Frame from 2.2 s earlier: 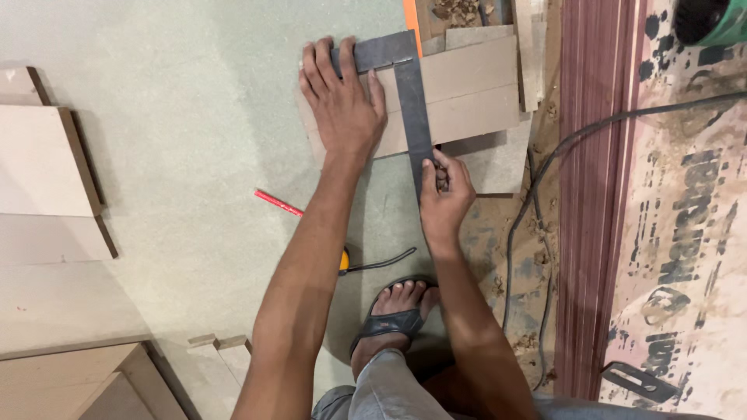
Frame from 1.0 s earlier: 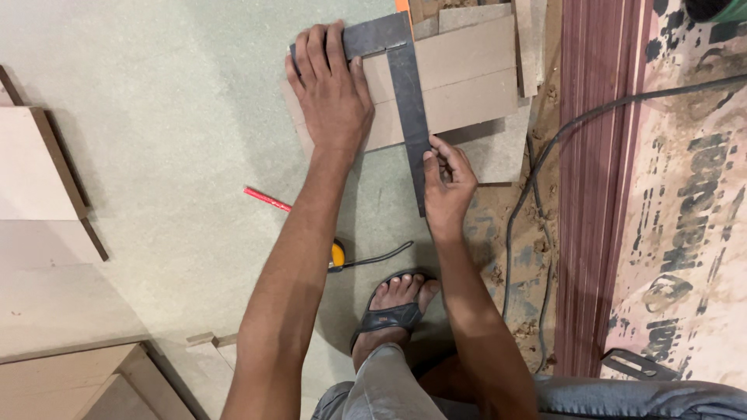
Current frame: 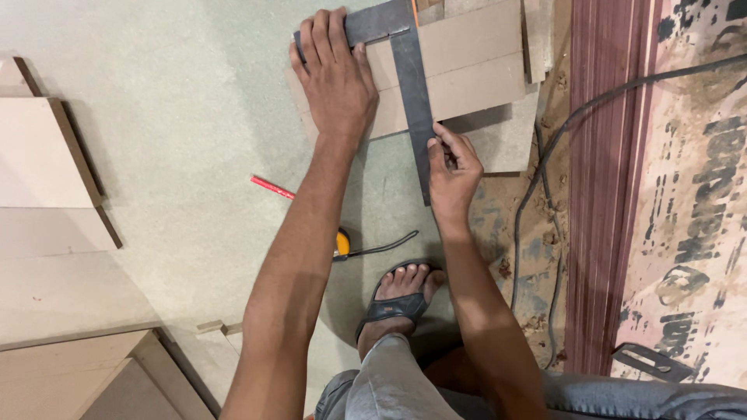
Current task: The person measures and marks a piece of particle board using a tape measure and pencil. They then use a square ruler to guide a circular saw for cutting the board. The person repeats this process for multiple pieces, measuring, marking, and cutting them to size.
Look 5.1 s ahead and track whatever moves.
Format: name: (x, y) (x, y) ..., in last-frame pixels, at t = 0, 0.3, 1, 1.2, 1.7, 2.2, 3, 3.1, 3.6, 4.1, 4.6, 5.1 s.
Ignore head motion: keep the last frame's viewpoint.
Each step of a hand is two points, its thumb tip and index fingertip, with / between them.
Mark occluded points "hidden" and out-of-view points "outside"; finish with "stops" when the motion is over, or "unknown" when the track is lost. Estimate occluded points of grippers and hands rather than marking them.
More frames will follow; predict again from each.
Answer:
dark metal try square: (405, 47) (406, 44) (404, 54) (399, 53) (397, 45) (406, 38) (412, 24) (411, 23) (403, 25) (400, 16) (397, 14) (394, 7)
green circular saw: outside outside outside outside outside outside outside outside (558, 208) (540, 196) (533, 185) (531, 155)
smooth beige board with centre seam: (389, 79) (389, 79) (369, 99) (364, 99) (357, 97) (384, 82) (389, 70) (386, 69) (378, 74) (373, 66) (371, 66) (367, 61)
left hand: (359, 46)/(339, 11) (360, 45)/(340, 10) (348, 104)/(298, 78) (331, 120)/(305, 101) (324, 114)/(298, 102) (385, 133)/outside (380, 117)/outside (378, 118)/outside (377, 111)/outside (374, 110)/outside (370, 111)/outside (370, 107)/outside
right hand: (432, 139)/(435, 124) (432, 139)/(437, 124) (390, 108)/(382, 60) (384, 112)/(376, 70) (377, 106)/(368, 64) outside outside outside (560, 134)/(555, 129) (530, 153)/(534, 145) (520, 144)/(526, 141) (523, 103)/(526, 103)

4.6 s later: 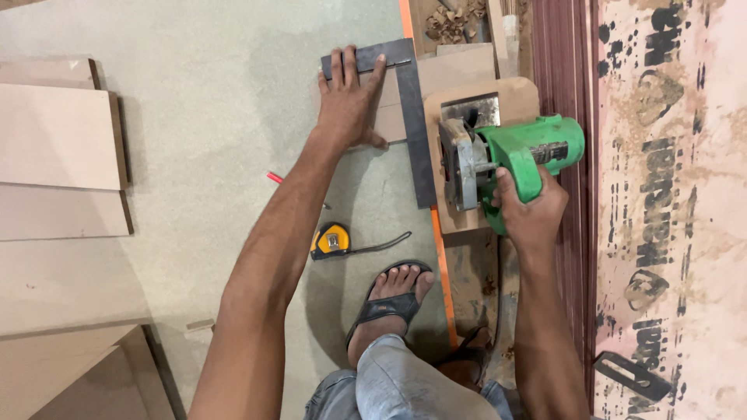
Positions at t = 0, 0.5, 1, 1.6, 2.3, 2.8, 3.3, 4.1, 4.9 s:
dark metal try square: (407, 73) (403, 68) (402, 63) (394, 59) (394, 58) (375, 75) (313, 96) (285, 108) (285, 108)
green circular saw: (504, 157) (500, 127) (495, 84) (485, 53) (545, 38) outside outside stops
smooth beige board with centre seam: (386, 106) (382, 102) (380, 96) (374, 95) (376, 91) (360, 105) (306, 120) (268, 145) (268, 145)
speckled particle board piece: (482, 160) (482, 160) (482, 160) (482, 160) (482, 160) (482, 160) (482, 160) (569, 114) (504, 149)
left hand: (380, 153)/(381, 58) (380, 150)/(380, 53) (380, 148)/(380, 51) (381, 146)/(378, 48) (376, 144)/(372, 46) (346, 149)/(325, 52) (301, 166)/(245, 72) (479, 153)/(459, 103) (509, 201)/(496, 79)
right hand: (499, 170)/(504, 170) (499, 136)/(501, 138) (497, 89)/(500, 94) (494, 51)/(494, 57) (630, 23)/(610, 34) outside unknown

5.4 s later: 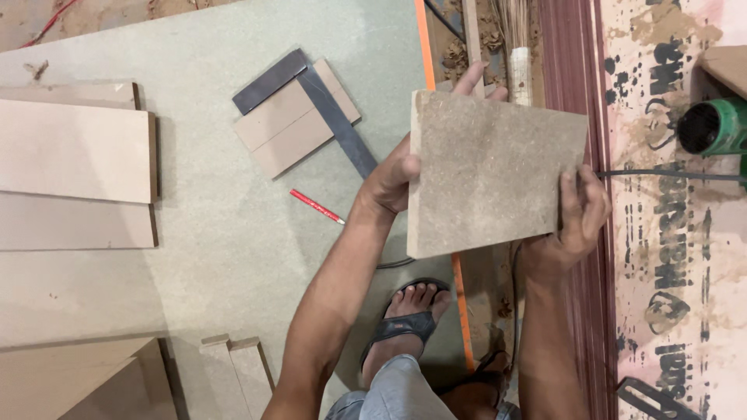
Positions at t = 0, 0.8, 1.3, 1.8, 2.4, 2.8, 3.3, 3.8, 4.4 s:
dark metal try square: (314, 87) (314, 87) (293, 91) (193, 135) (226, 157) stops
smooth beige board with centre seam: (296, 119) (296, 119) (291, 113) (211, 163) (239, 184) stops
speckled particle board piece: (493, 173) (487, 174) (508, 168) (423, 154) (428, 170) (428, 170) (428, 170) (415, 175) (373, 203)
yellow and black tape measure: (343, 241) (343, 241) (343, 241) (343, 241) (352, 288) (394, 223) (455, 181) (497, 155) (445, 172)
red pencil: (319, 208) (319, 208) (319, 208) (319, 208) (313, 238) (402, 209) (462, 168) (525, 133) (468, 149)
left hand: (413, 176)/(472, 66) (400, 130)/(391, 93) (315, 153)/(254, 87) (249, 163)/(166, 158) (371, 318)/(365, 282) (397, 250)/(401, 223) (388, 209)/(392, 207) (345, 194)/(342, 201) (370, 227)/(368, 208)
right hand: (526, 193)/(564, 171) (559, 182)/(545, 180) (586, 182)/(575, 173) (479, 122)/(483, 131) (340, 251)/(328, 231) (413, 221)/(400, 223) (458, 196)/(466, 177) (502, 164)/(522, 151) (463, 157)/(477, 164)

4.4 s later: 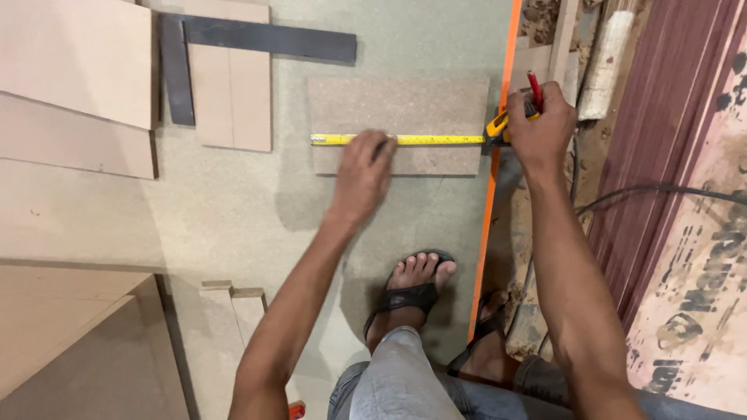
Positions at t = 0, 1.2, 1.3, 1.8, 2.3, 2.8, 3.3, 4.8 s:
yellow and black tape measure: (509, 123) (492, 103) (490, 100) (490, 102) (493, 104) (495, 108) (497, 111) (481, 144)
red pencil: (536, 90) (439, 118) (434, 115) (431, 110) (433, 112) (438, 119) (438, 121) (500, 162)
left hand: (384, 158)/(388, 136) (388, 167)/(395, 142) (386, 166)/(394, 143) (388, 167)/(396, 146) (389, 167)/(397, 146) (389, 169)/(397, 146) (389, 171)/(398, 146) (392, 171)/(390, 154)
right hand: (514, 92)/(527, 103) (427, 146)/(432, 138) (426, 148)/(429, 135) (426, 141)/(428, 131) (425, 140)/(427, 130) (429, 142)/(431, 133) (428, 140)/(429, 131) (484, 175)/(489, 124)

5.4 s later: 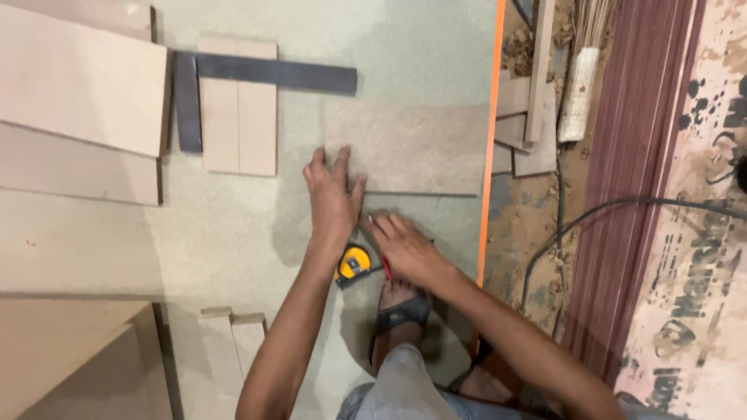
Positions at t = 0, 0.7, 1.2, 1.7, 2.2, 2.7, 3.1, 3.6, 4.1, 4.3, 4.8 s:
dark metal try square: (218, 66) (218, 66) (212, 77) (202, 55) (208, 32) (494, 90) (479, 74) (483, 68) (488, 61) (485, 48) (489, 51)
smooth beige board with centre seam: (239, 107) (239, 107) (239, 107) (230, 91) (240, 95) (227, 77) stops
speckled particle board piece: (406, 148) (456, 120) (462, 125) stops
red pencil: (384, 260) (372, 234) stops
left hand: (363, 178)/(347, 147) (401, 155)/(392, 124) (218, 129)/(168, 125) (196, 105)/(171, 114) (203, 91)/(174, 86) (448, 80)/(445, 46) (435, 85)/(424, 47) (436, 82)/(437, 48) (437, 78)/(440, 44) (432, 73)/(438, 34) (443, 74)/(441, 39)
right hand: (384, 252)/(365, 222) (447, 178)/(433, 161) (458, 174)/(448, 163) (449, 174)/(437, 163) (484, 165)/(474, 154) (482, 168)/(491, 163) (472, 171)/(477, 169) (478, 182)/(479, 173) (481, 177)/(481, 170) (482, 175)/(481, 169) (484, 187)/(486, 180)

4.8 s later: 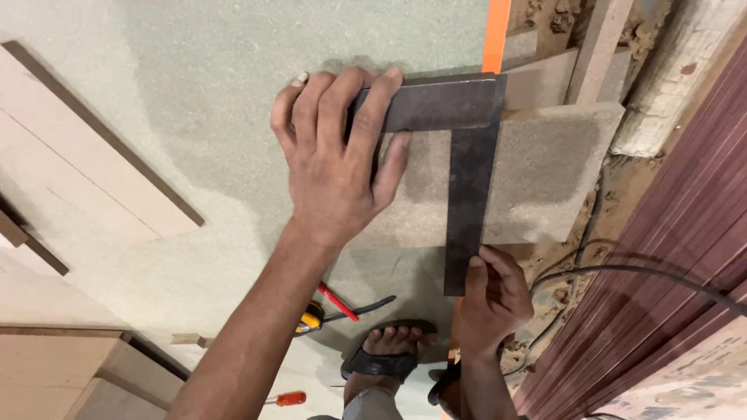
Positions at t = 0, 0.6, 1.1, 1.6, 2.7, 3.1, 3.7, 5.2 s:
dark metal try square: (473, 144) (472, 144) (449, 150) (453, 133) (452, 127) (449, 123) (451, 121) (449, 98)
speckled particle board piece: (469, 181) (469, 181) (469, 181) (469, 181) (440, 172) (437, 170) (437, 169) (409, 163)
left hand: (404, 133)/(390, 78) (408, 138)/(387, 81) (421, 152)/(377, 93) (428, 148)/(381, 87) (430, 136)/(407, 80) (428, 129)/(405, 73) (427, 129)/(404, 75) (428, 116)/(402, 42)
right hand: (479, 262)/(483, 250) (481, 266)/(483, 254) outside/(742, 283) outside (556, 375)/(565, 358) (563, 379)/(577, 362) (555, 365)/(567, 349) (632, 264)/(636, 256)

